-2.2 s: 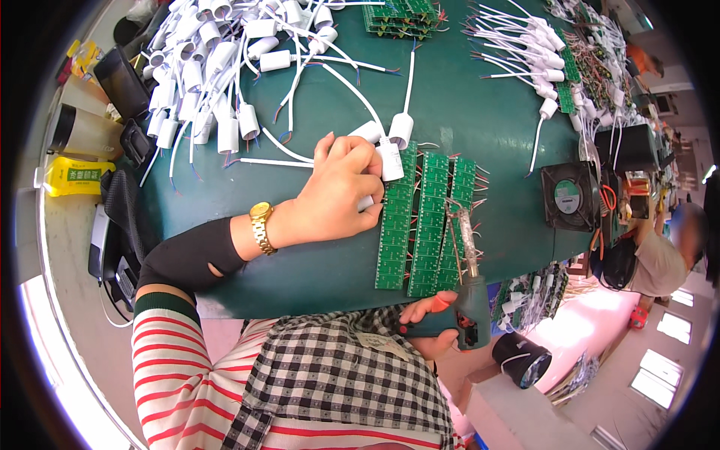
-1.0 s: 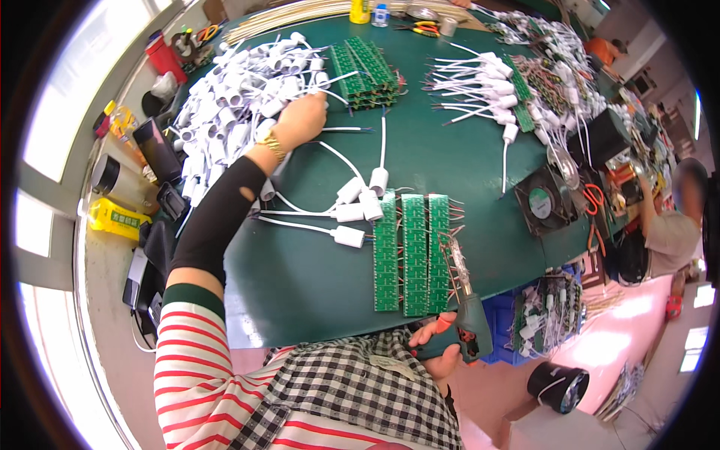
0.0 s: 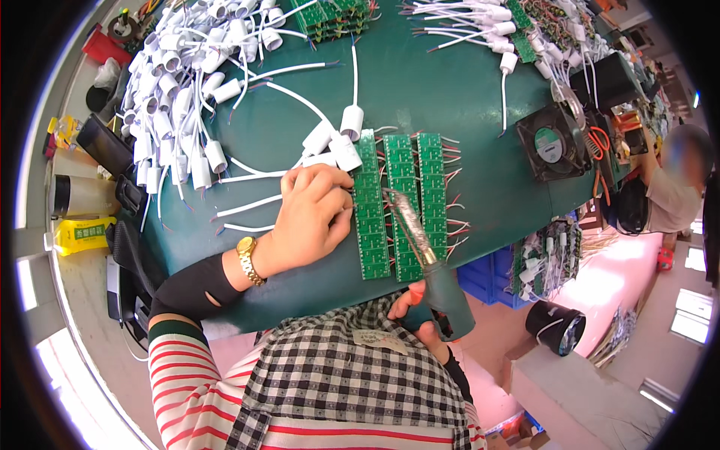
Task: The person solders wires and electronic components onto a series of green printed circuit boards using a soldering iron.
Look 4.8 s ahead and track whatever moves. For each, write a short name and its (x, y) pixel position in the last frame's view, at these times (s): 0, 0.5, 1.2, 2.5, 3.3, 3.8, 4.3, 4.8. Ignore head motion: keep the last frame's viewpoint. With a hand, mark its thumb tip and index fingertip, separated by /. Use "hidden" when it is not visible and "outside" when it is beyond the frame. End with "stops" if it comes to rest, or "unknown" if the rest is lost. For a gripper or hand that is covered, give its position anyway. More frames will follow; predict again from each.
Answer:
soldering gun with dark green handle: (436, 278) (422, 280) (438, 283) (431, 282) (437, 283) (451, 279) (457, 277) (472, 273)
left hand: (340, 213)/(344, 208) (340, 212)/(344, 206) (341, 213)/(345, 205) (345, 217)/(346, 210) (347, 217)/(347, 210) (349, 221)/(350, 211) (359, 213)/(354, 177) (250, 53)/(246, 56)
right hand: (429, 328)/(413, 281) (409, 332)/(402, 293) (425, 336)/(414, 287) (425, 335)/(409, 292) (430, 334)/(414, 297) (445, 330)/(426, 286) (453, 330)/(435, 283) (467, 323)/(444, 281)

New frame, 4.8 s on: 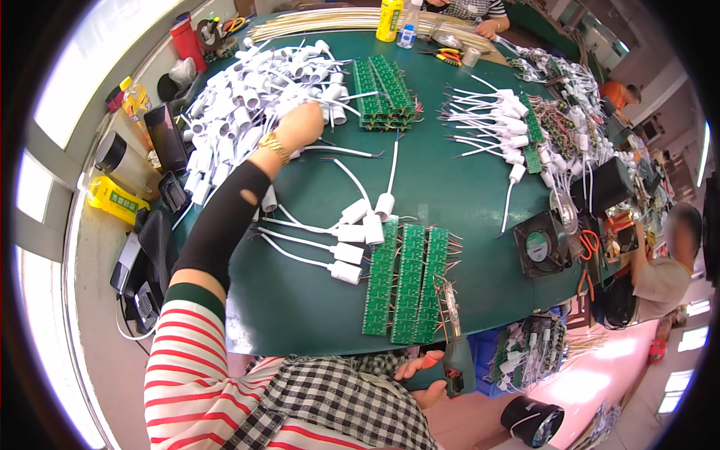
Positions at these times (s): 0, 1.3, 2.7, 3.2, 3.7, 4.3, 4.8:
soldering gun with dark green handle: (456, 346) (458, 362) (408, 357) (410, 361) (431, 361) (411, 359) (409, 359)
white lamp socket with cable: (322, 114) (337, 311) hidden hidden hidden hidden hidden
left hand: (313, 118)/(309, 119) (336, 328)/(346, 320) (353, 290)/(362, 285) (353, 289)/(363, 284) (354, 291)/(362, 284) stops
right hand: (444, 387)/(430, 351) (445, 402)/(432, 363) (393, 399)/(391, 368) (393, 401)/(393, 372) (417, 403)/(410, 363) (402, 399)/(394, 368) (395, 400)/(391, 376)

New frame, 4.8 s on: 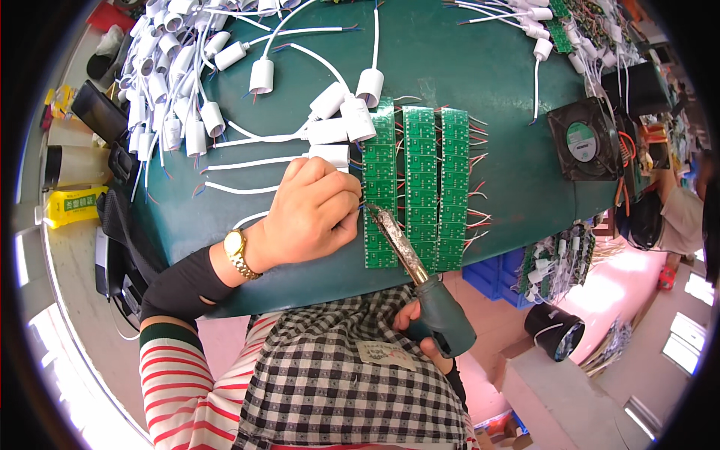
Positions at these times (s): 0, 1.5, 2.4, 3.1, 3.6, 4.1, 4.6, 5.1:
soldering gun with dark green handle: (431, 290) (476, 293) (468, 294) (432, 302) (431, 303) (460, 299) (458, 298) (438, 307)
white lamp socket with cable: (261, 75) (277, 168) (335, 223) (338, 238) stops
left hand: (345, 211)/(349, 208) (278, 185)/(294, 139) (346, 239)/(355, 231) (343, 229)/(351, 225) (343, 228)/(353, 224) (344, 229)/(352, 225) (346, 236)/(352, 230) (345, 228)/(352, 225)
right hand: (417, 349)/(410, 312) (458, 353)/(448, 291) (449, 352)/(440, 294) (420, 360)/(414, 310) (413, 362)/(411, 320) (443, 360)/(433, 299) (441, 358)/(429, 300) (430, 363)/(419, 320)

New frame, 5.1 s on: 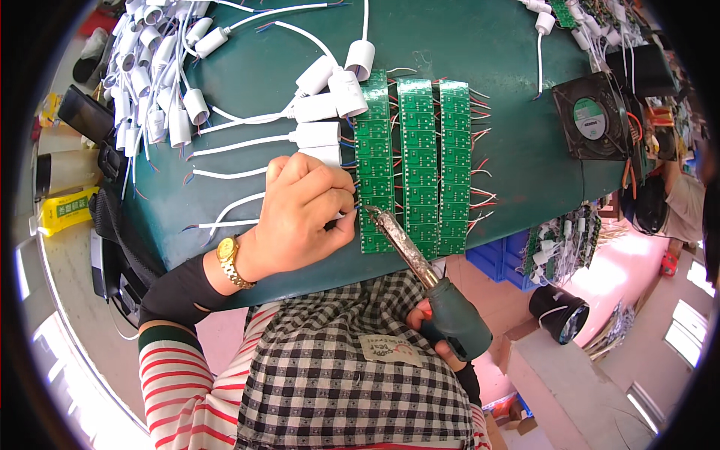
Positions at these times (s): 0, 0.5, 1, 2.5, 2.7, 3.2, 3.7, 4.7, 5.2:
soldering gun with dark green handle: (441, 292) (446, 292) (480, 299) (491, 265) (489, 260) (493, 267) (490, 265) (441, 298) (435, 301)
white lamp socket with cable: (332, 223) (333, 223) hidden (350, 183) stops
white lamp socket with cable: (212, 42) (212, 42) (212, 42) (224, 67) (265, 95) (290, 83) (244, 105) hidden hidden
left hand: (339, 212)/(345, 209) (340, 210)/(346, 208) (342, 210)/(348, 203) (193, 60)/(226, 61) (221, 120)/(233, 118) (282, 89)/(298, 72) (255, 107)/(260, 97) (339, 226)/(349, 220) (340, 225)/(350, 220)
right hand: (434, 353)/(421, 307) (436, 350)/(418, 310) (454, 365)/(449, 295) (478, 328)/(461, 264) (478, 323)/(461, 262) (479, 331)/(462, 269) (477, 330)/(462, 267) (434, 357)/(420, 309) (423, 354)/(418, 320)

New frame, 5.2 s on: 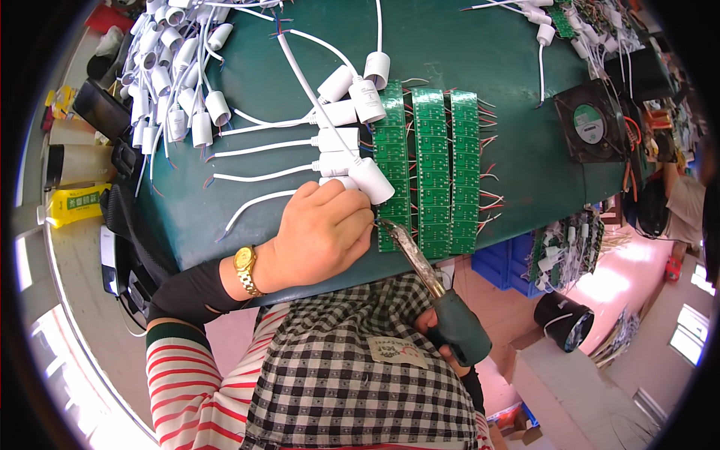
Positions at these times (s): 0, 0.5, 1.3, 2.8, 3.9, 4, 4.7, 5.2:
soldering gun with dark green handle: (446, 301) (486, 297) (473, 301) (452, 303) (475, 301) (475, 299) (494, 293) (498, 288)
right hand: (435, 353)/(429, 322) (467, 359)/(457, 298) (456, 359)/(445, 305) (446, 358)/(431, 327) (461, 361)/(446, 306) (461, 360)/(446, 306) (478, 344)/(472, 291) (482, 341)/(473, 287)

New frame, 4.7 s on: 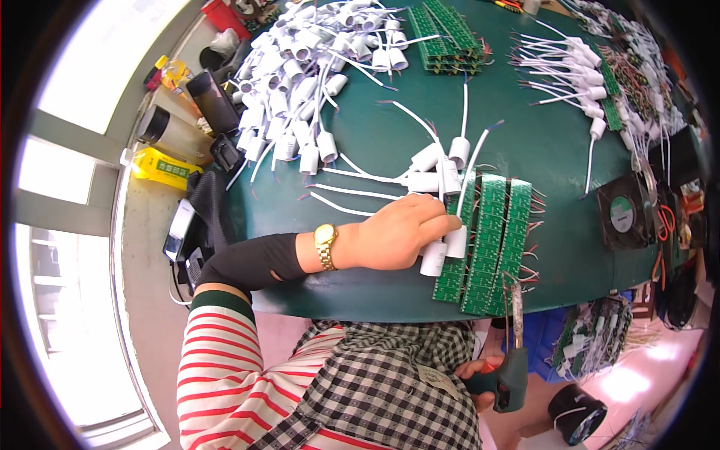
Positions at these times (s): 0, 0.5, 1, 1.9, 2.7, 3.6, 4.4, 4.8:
soldering gun with dark green handle: (515, 358) (519, 353) (515, 355) (497, 367) (474, 374) (481, 376) (485, 376) (475, 375)
white lamp socket with cable: (326, 146) (332, 151) (408, 286) hidden hidden hidden hidden hidden
left hand: (424, 237)/(452, 226) (329, 157)/(342, 153) (399, 303)/(422, 299) (416, 293)/(427, 285) (409, 292)/(420, 286) (407, 294)/(418, 288) (412, 297)/(424, 290) (418, 293)/(424, 289)
right hand: (490, 399)/(497, 354) (495, 396)/(499, 350) (490, 402)/(493, 354) (474, 407)/(461, 376) (449, 413)/(449, 394) (460, 405)/(455, 388) (462, 403)/(450, 392) (457, 411)/(450, 390)

